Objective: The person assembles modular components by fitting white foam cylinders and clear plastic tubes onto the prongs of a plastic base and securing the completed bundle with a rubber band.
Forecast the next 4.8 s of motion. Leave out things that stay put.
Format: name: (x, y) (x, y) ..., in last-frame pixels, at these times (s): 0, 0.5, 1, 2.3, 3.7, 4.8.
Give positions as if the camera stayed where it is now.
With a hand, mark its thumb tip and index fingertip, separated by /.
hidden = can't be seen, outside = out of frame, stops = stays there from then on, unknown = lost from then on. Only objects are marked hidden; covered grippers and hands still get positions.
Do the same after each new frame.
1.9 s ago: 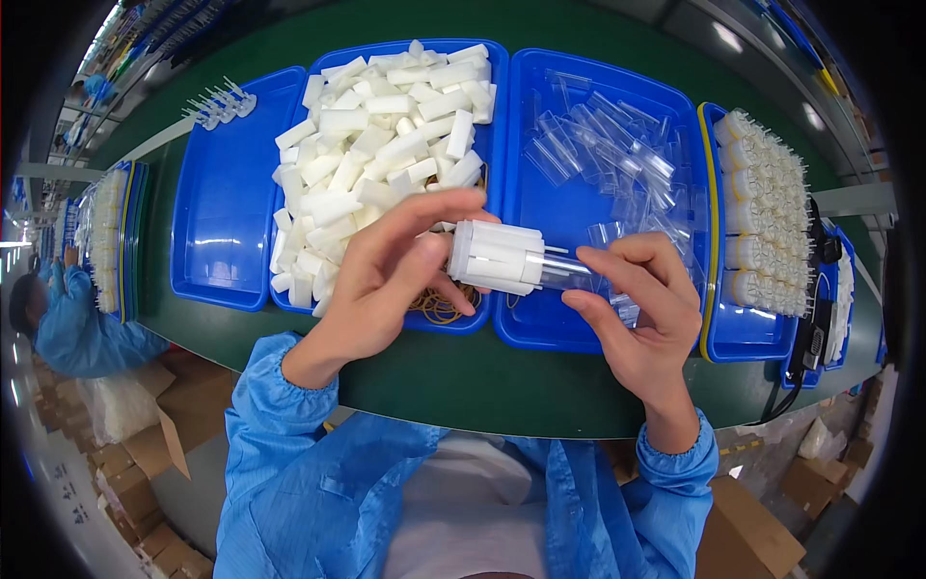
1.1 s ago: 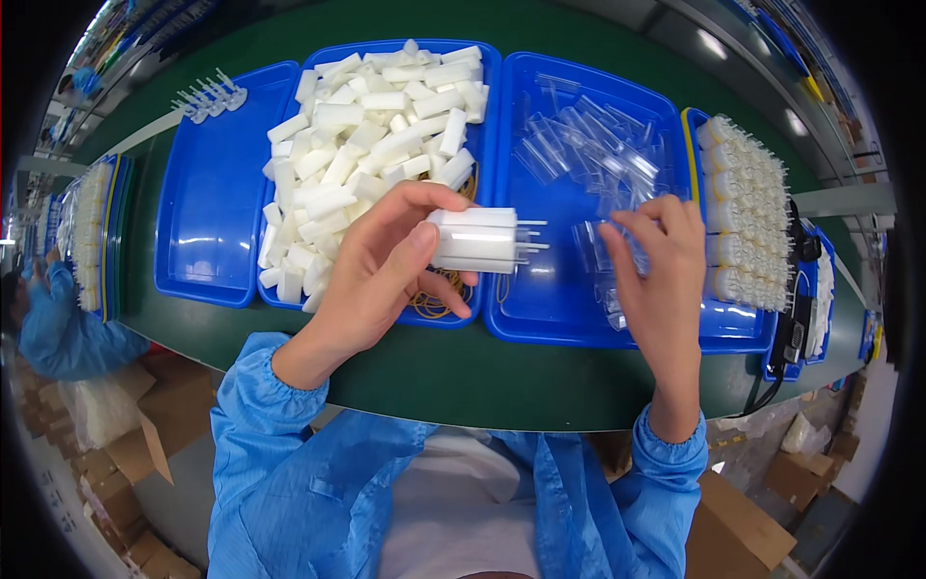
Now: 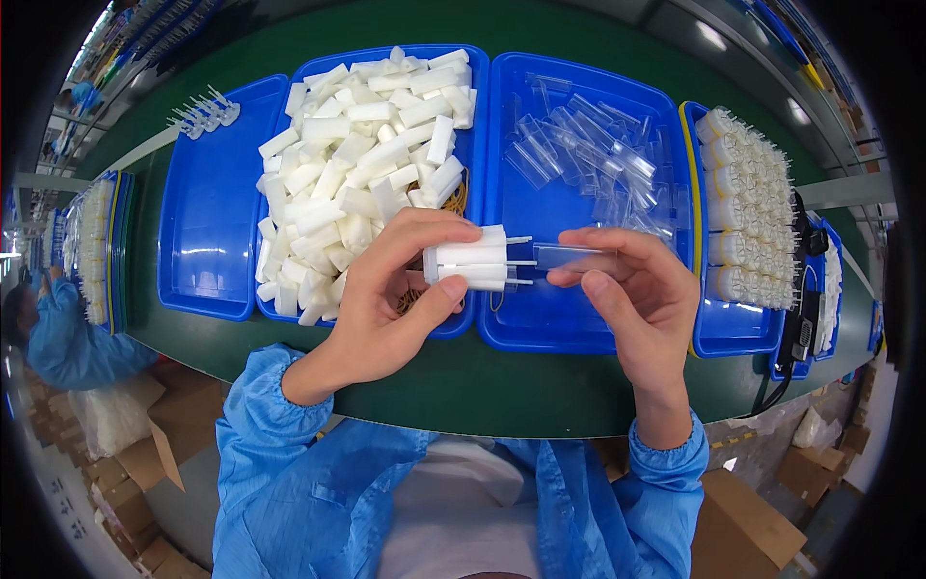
pronged plastic base with white foam cylinders: (469, 259) (470, 267) (460, 266) (465, 268) (498, 320) (465, 269)
clear plastic tube: (570, 258) (538, 273) (536, 278) (530, 279) (580, 350) hidden
left hand: (457, 278)/(474, 232) (472, 290)/(484, 240) (469, 289)/(474, 248) (476, 299)/(487, 260) (443, 301)/(500, 260) (430, 230)/(463, 229)
right hand: (586, 282)/(585, 241) (554, 301)/(560, 250) (537, 309)/(545, 263) (533, 305)/(536, 260) (568, 362)/(572, 334) (532, 189)/(548, 178)

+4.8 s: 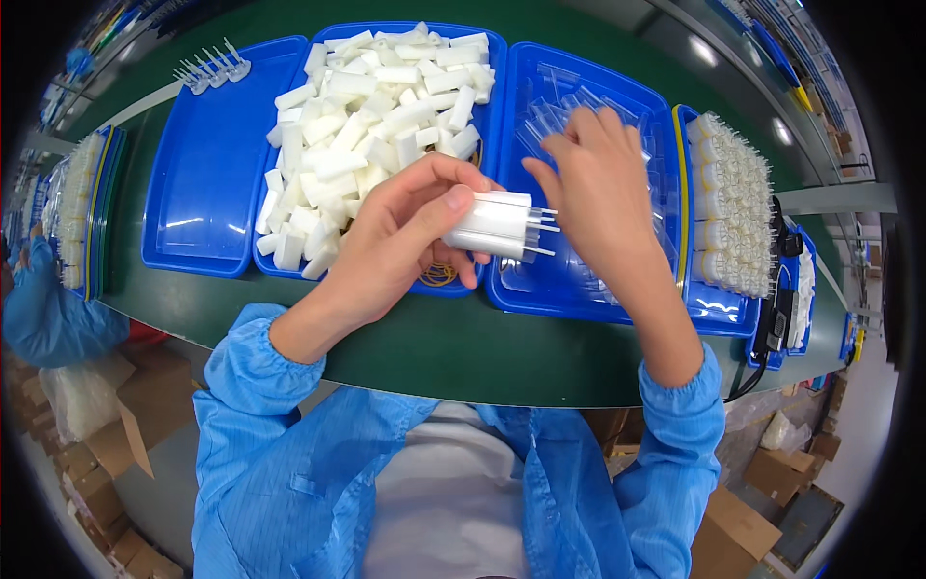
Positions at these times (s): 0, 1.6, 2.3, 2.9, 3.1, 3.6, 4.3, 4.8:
pronged plastic base with white foam cylinders: (488, 223) (482, 228) (482, 230) (482, 232) (482, 233) (482, 234) (481, 234) (504, 236)
left hand: (460, 181)/(485, 187) (491, 255)/(501, 220) (487, 261)/(495, 225) (488, 262)/(499, 227) (487, 261)/(500, 228) (481, 261)/(496, 231) (476, 261)/(494, 231) (467, 216)/(493, 176)
right hand: (541, 164)/(555, 155) (557, 269)/(567, 234) (554, 268)/(565, 234) (547, 276)/(556, 242) (546, 276)/(555, 240) (546, 271)/(557, 236) (542, 270)/(548, 237) (561, 280)/(578, 230)

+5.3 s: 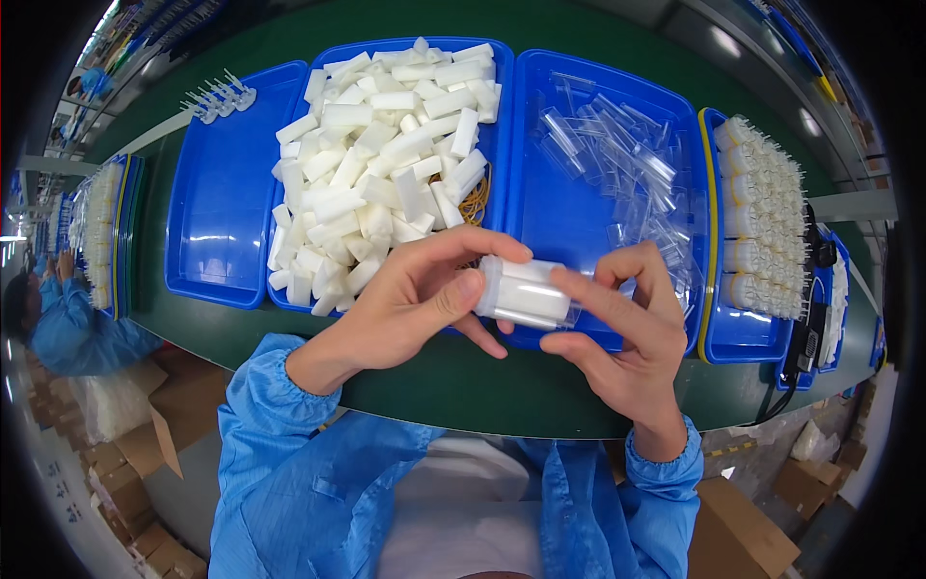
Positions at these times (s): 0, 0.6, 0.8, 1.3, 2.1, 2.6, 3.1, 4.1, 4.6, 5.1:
pronged plastic base with white foam cylinders: (524, 292) (489, 263) (482, 248) (485, 255) (485, 267) (483, 267) (483, 267) (488, 270) (504, 273) (518, 279)
clear plastic tube: hidden hidden (582, 226) (581, 264) (556, 285) (552, 284) (552, 279) (553, 288) (573, 284) (526, 282)
left hand: (481, 277)/(523, 254) (483, 260)/(499, 224) (482, 256)/(495, 211) (481, 271)/(499, 226) (492, 298)/(509, 255) (497, 294)/(510, 256) (494, 297)/(507, 259) (495, 298)/(513, 259) (458, 243)/(490, 202) (475, 253)/(516, 239)
right hand: (551, 334)/(566, 276) (598, 188)/(607, 175) (597, 248)/(599, 220) (591, 290)/(583, 250) (565, 302)/(566, 268) (559, 303)/(563, 271) (559, 295)/(558, 261) (551, 305)/(552, 269) (566, 308)/(578, 262) (547, 318)/(555, 256)

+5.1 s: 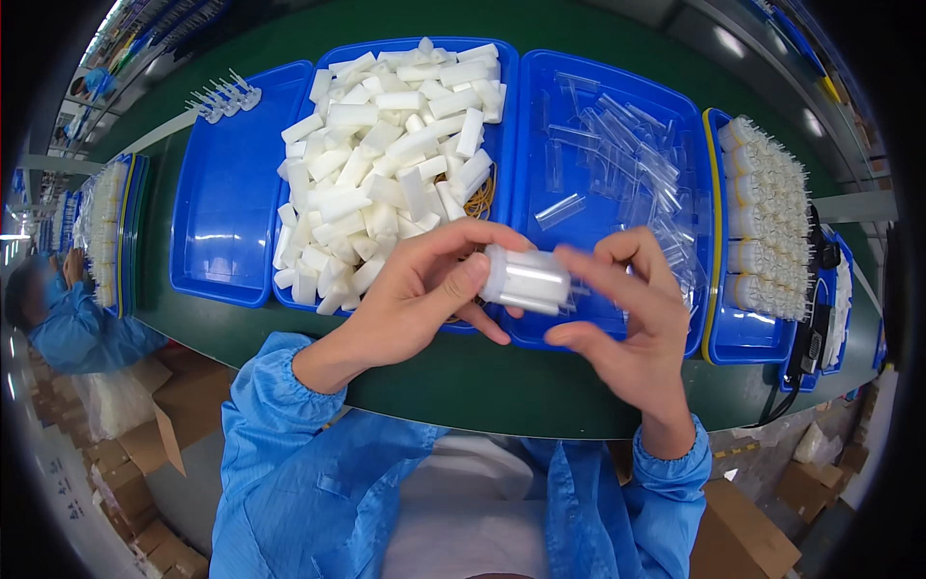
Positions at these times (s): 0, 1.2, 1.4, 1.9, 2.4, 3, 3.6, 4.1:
pronged plastic base with white foam cylinders: (525, 279) (492, 255) (492, 260) (494, 261) (496, 268) (493, 267) (497, 270) (521, 277)
clear plastic tube: (560, 211) (589, 273) (587, 290) (571, 274) (569, 284) (561, 280) (563, 280) (549, 280)
left hand: (483, 253)/(524, 240) (485, 273)/(504, 228) (491, 283)/(506, 235) (499, 293)/(510, 244) (497, 296)/(514, 252) (499, 290)/(509, 252) (499, 294)/(514, 257) (478, 265)/(514, 230)
right hand: (555, 319)/(563, 257) (589, 300)/(592, 263) (581, 295)/(585, 257) (585, 284)/(580, 251) (582, 298)/(577, 263) (566, 299)/(571, 267) (564, 296)/(564, 260) (572, 315)/(584, 267)

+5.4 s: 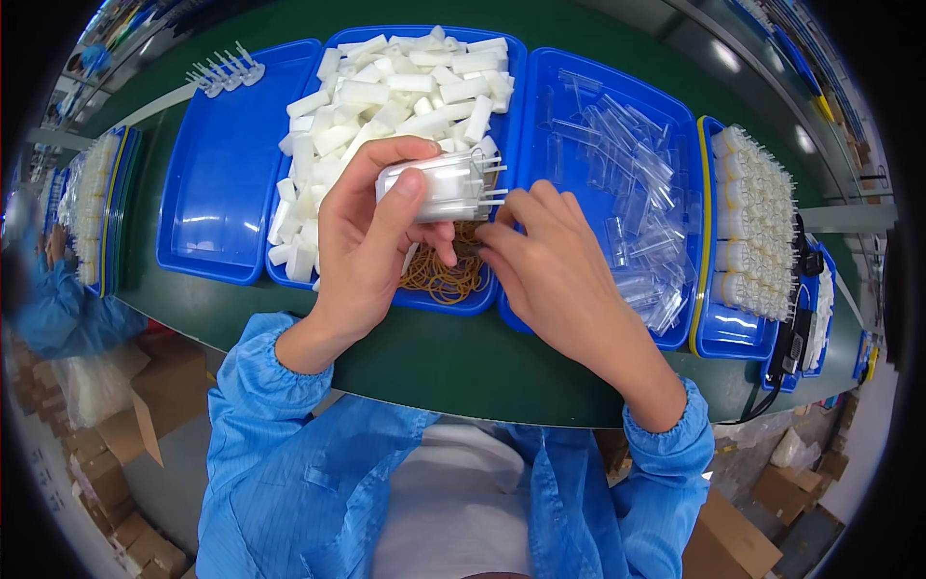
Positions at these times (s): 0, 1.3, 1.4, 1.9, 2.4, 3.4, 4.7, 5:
pronged plastic base with white foam cylinders: (434, 190) (484, 241) (482, 239) (487, 246) (486, 245) (480, 235) (503, 230) (518, 244)
yellow rubber band: hidden (618, 266) (614, 270) (587, 259) (593, 272) (601, 274) (511, 241) (519, 281)
left hand: (409, 171)/(436, 151) (478, 228)/(500, 207) (476, 227)/(499, 206) (491, 248)/(503, 213) (495, 249)/(504, 214) (486, 235)/(498, 206) (501, 239)/(508, 197) (520, 242)/(523, 218)
right hand: (502, 252)/(494, 238) (643, 268)/(644, 275) (635, 270)/(638, 273) (591, 270)/(606, 266) (601, 267)/(614, 262) (609, 293)/(588, 271) (550, 290)/(537, 278) (520, 341)/(488, 327)

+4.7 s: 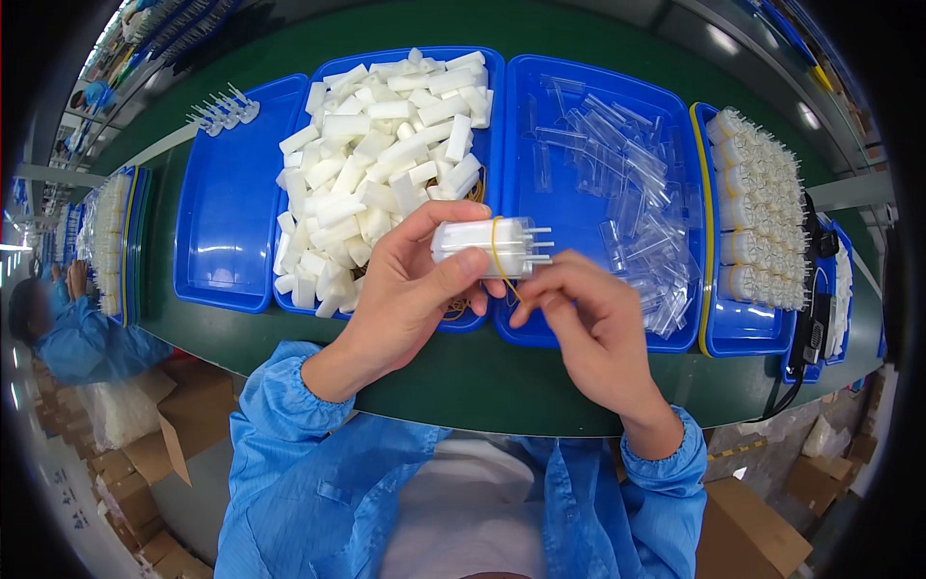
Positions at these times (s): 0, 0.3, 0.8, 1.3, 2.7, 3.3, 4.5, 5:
pronged plastic base with white foam cylinders: (483, 249) (503, 261) (541, 257) (540, 270) (447, 246) (517, 313) (523, 340) (490, 341)
yellow rubber band: (498, 258) (505, 299) (514, 322) (513, 338) (455, 245) (526, 315) hidden hidden
left hand: (479, 260)/(488, 215) (503, 260)/(509, 233) (518, 236)/(542, 223) (524, 259)/(547, 239) (473, 298)/(407, 199) (516, 349)/(525, 290) (529, 363)/(556, 312) (515, 362)/(522, 317)
right hand: (541, 304)/(525, 293) (511, 358)/(474, 346) (503, 383)/(462, 373) (486, 420)/(444, 385) (447, 411)/(551, 232) (567, 256)/(539, 281) (490, 362)/(524, 314) (470, 349)/(515, 334)

